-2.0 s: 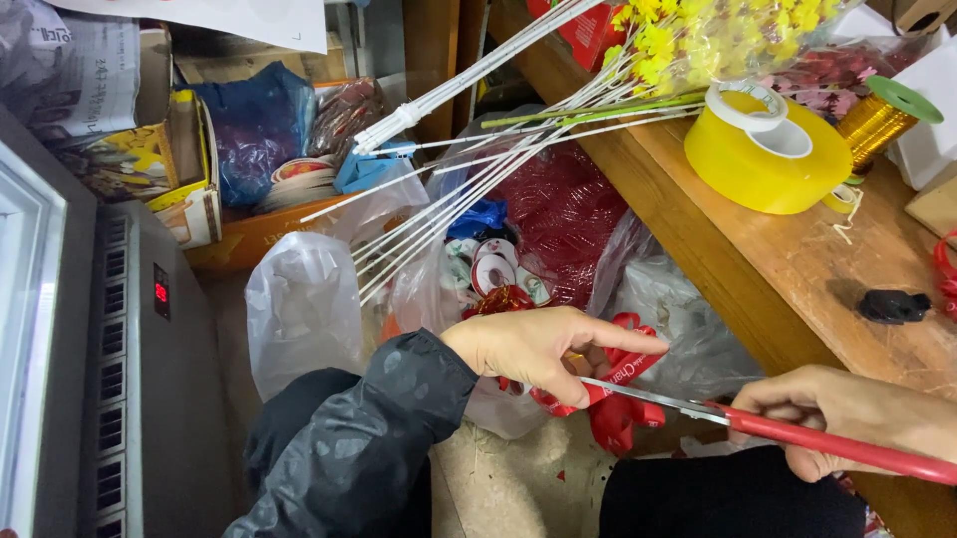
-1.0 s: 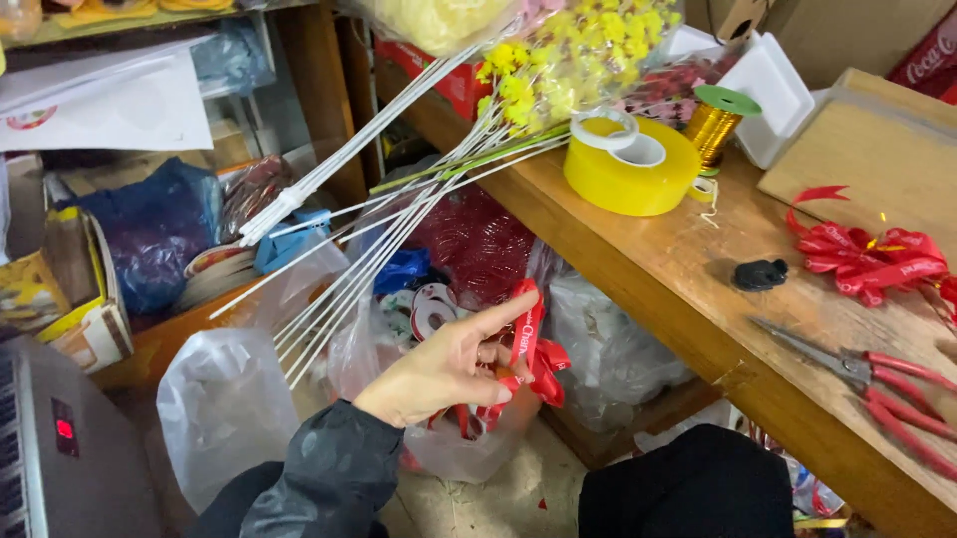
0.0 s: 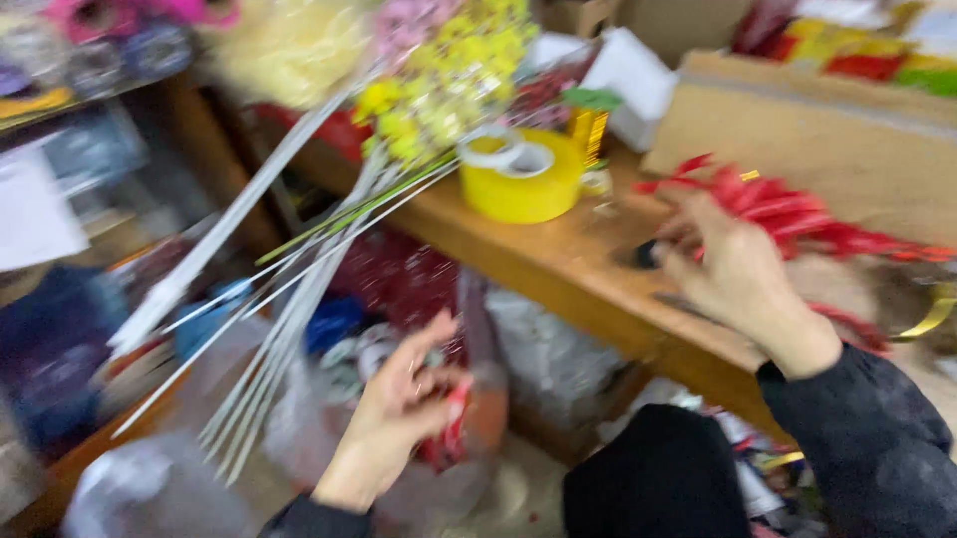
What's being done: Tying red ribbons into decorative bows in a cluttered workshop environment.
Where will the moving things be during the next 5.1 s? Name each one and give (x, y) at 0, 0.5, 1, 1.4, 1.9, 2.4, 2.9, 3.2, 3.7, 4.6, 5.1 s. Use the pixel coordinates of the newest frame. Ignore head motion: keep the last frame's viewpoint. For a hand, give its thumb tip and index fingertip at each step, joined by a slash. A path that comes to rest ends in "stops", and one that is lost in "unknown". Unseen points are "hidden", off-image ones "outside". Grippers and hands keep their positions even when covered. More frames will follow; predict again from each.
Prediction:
red printed ribbon: (453, 414) (390, 407) (379, 290) (416, 348) (429, 348) (427, 331) (374, 343) (412, 328) (448, 336) (426, 332) (426, 330)
left hand: (461, 404)/(446, 327) (350, 364)/(310, 293) (288, 352)/(247, 308) (352, 336)/(360, 324) (424, 370)/(428, 346) (381, 370)/(386, 362) (372, 346)/(402, 337) (393, 350)/(412, 345) (441, 372)/(439, 351) (433, 335)/(426, 332) (428, 334)/(421, 332)
right hand: (660, 262)/(660, 218) (419, 447)/(429, 457) unknown

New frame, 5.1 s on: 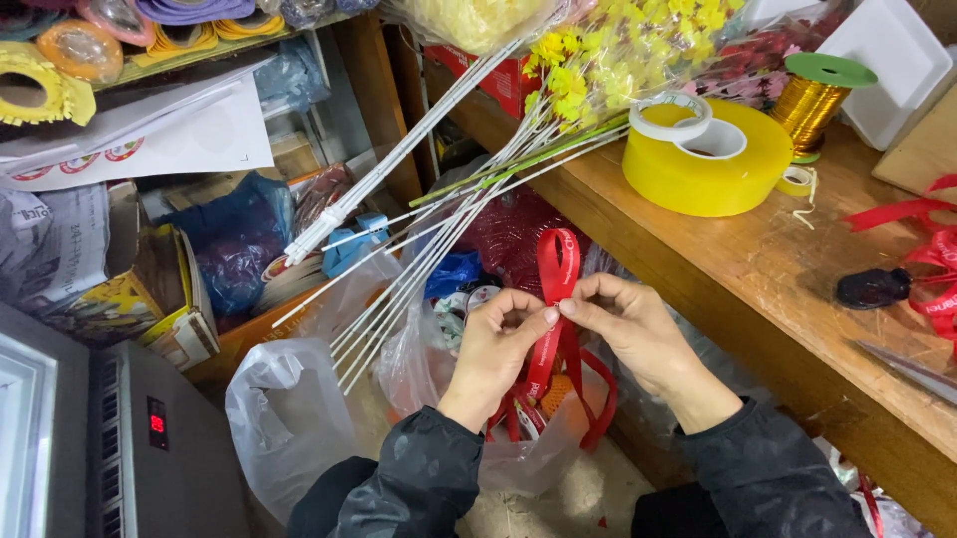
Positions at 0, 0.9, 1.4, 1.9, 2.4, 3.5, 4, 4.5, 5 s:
red printed ribbon: (556, 306) (556, 313) (560, 304) (559, 305) (565, 309) (602, 286) (685, 303) (612, 348) (605, 320)
left hand: (559, 311)/(550, 307) (555, 315)/(547, 306) (548, 315)/(554, 297) (547, 316)/(555, 287) (559, 322)/(566, 283) (588, 353)/(552, 287) (474, 342)/(489, 327) (448, 305)/(406, 308) (482, 313)/(506, 294)
right hand: (561, 300)/(563, 304) (561, 305)/(564, 306) (566, 300)/(566, 309) (560, 304)/(559, 311) (553, 305)/(559, 309) (618, 260)/(611, 259) (699, 245)/(697, 244) (596, 309)/(597, 311) (597, 298)/(593, 300)

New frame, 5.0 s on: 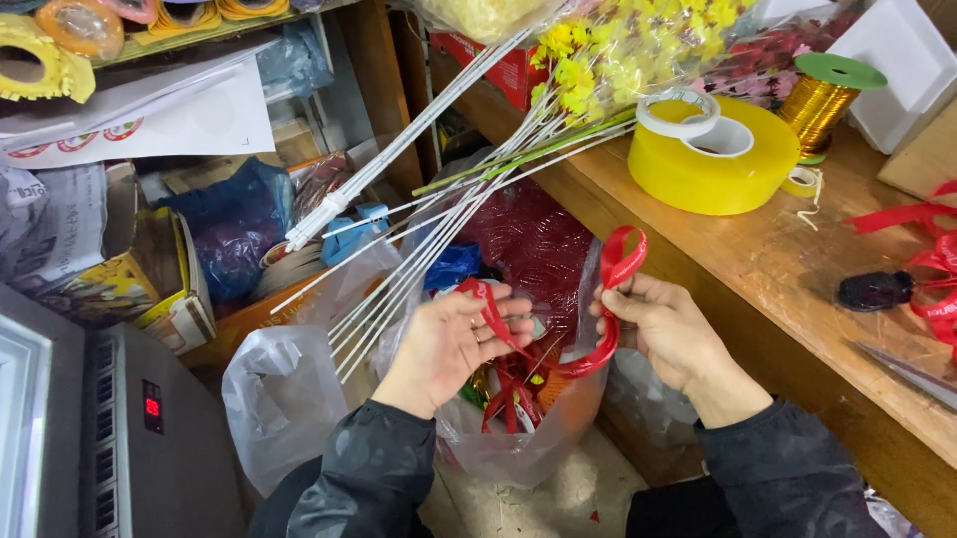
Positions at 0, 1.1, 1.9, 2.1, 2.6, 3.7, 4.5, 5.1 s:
red printed ribbon: (609, 317) (572, 328) (569, 328) (571, 328) (567, 330) (567, 330) (574, 341) (583, 340)
left hand: (485, 306)/(510, 288) (548, 329)/(544, 290) (546, 334)/(543, 285) (549, 336)/(546, 287) (551, 338)/(547, 288) (552, 337)/(548, 278) (562, 351)/(561, 288) (549, 341)/(547, 272)
right hand: (601, 294)/(597, 296) (566, 318)/(559, 310) (557, 314)/(559, 315) (561, 316)/(561, 316) (550, 319)/(548, 318) (547, 313)/(547, 305) (554, 331)/(550, 319) (576, 333)/(563, 309)

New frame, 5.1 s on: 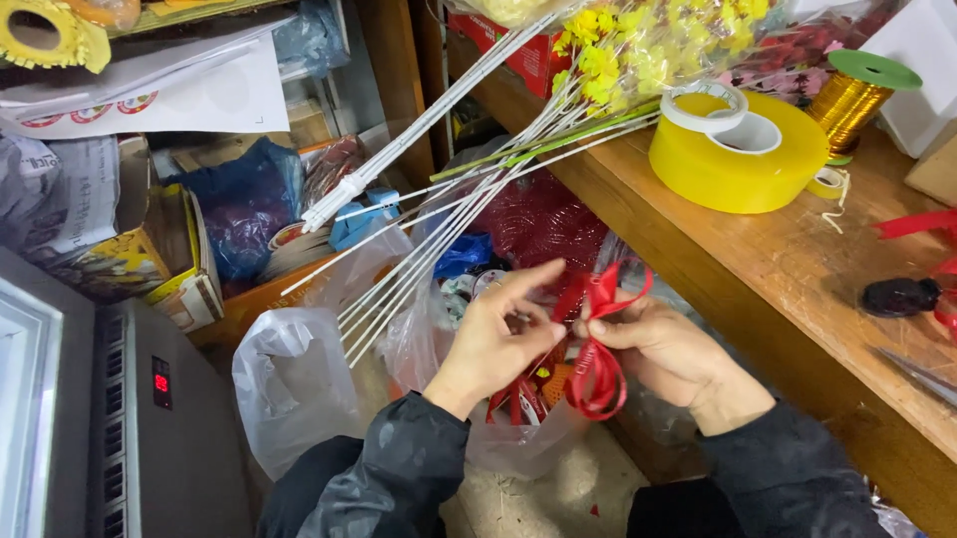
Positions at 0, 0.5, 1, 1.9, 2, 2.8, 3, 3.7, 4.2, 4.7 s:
red printed ribbon: (595, 336) (649, 400) (723, 349) (633, 326) (631, 326) (622, 332) (623, 328) (614, 332) stops
left hand: (562, 335)/(562, 266) (583, 363)/(598, 353) (537, 309)/(550, 290) (585, 342)/(593, 301) (584, 344)/(593, 301) (590, 346)/(593, 297) (597, 344)/(591, 293) (592, 350)/(593, 297) (592, 346)/(598, 292) (591, 346)/(599, 291)
right hand: (587, 328)/(574, 304) (633, 418)/(628, 410) (711, 341)/(709, 332) (616, 318)/(608, 308) (613, 317)/(605, 307) (604, 322)/(596, 313) (603, 321)/(596, 307) (600, 326)/(588, 309) (595, 321)/(584, 298) (593, 321)/(583, 299)

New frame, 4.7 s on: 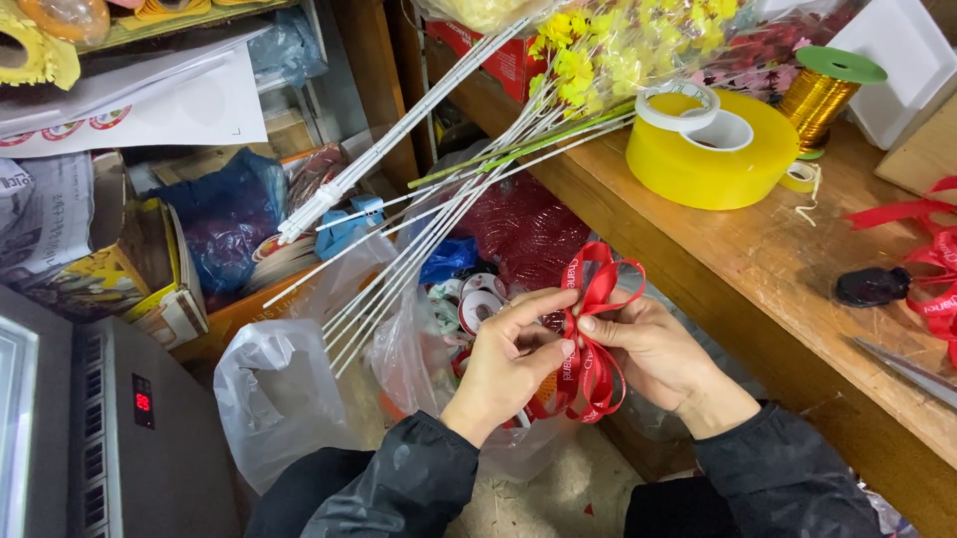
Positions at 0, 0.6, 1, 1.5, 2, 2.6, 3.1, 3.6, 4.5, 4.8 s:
left hand: (572, 347)/(578, 292) (566, 342)/(576, 285) (573, 337)/(576, 283) (572, 340)/(563, 284) (552, 327)/(573, 299) (558, 334)/(563, 293) (557, 336)/(559, 292) (561, 338)/(567, 295) (565, 347)/(584, 304) (569, 355)/(572, 276)
right hand: (575, 322)/(565, 300) (577, 320)/(565, 303) (581, 319)/(571, 297) (575, 321)/(573, 301) (572, 314)/(573, 304) (576, 318)/(566, 304) (573, 320)/(564, 306) (566, 322)/(564, 305) (582, 338)/(576, 317) (589, 332)/(591, 318)

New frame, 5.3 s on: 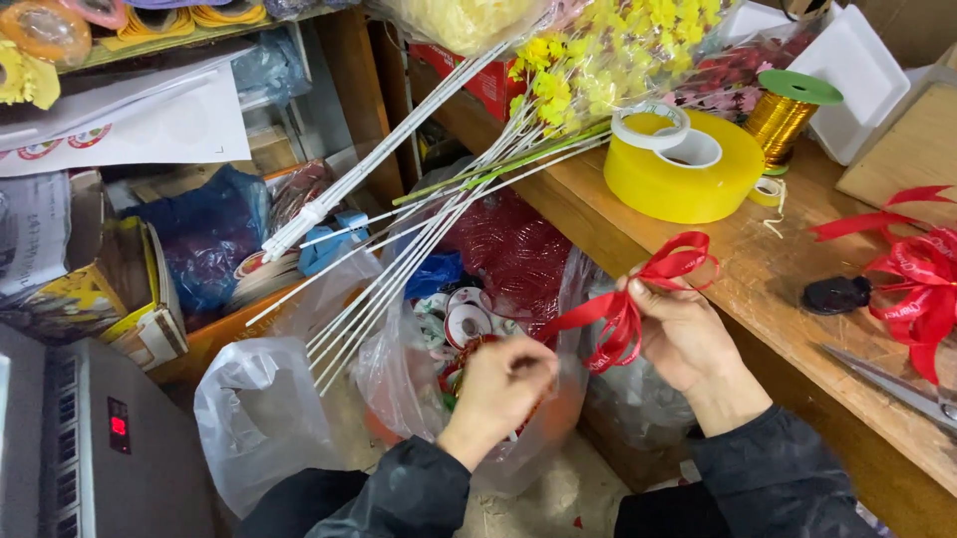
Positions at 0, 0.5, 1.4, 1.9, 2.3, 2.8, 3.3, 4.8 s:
red printed ribbon: (636, 299) (625, 302) (824, 265) (554, 434) (577, 460) (552, 410) (575, 353) (575, 353)
left hand: (551, 365)/(559, 362) (520, 310)/(526, 303) (412, 324)/(423, 295) (406, 225)/(392, 182) (536, 367)/(522, 408) (521, 324)/(535, 318) (529, 338)/(523, 317) (551, 362)/(553, 321)
right hand: (629, 285)/(631, 279) (627, 286)/(627, 279) (857, 238)/(896, 241) outside/(595, 529) (604, 523)/(586, 513) (539, 439)/(530, 419) (565, 351)/(562, 330) (553, 351)/(549, 323)

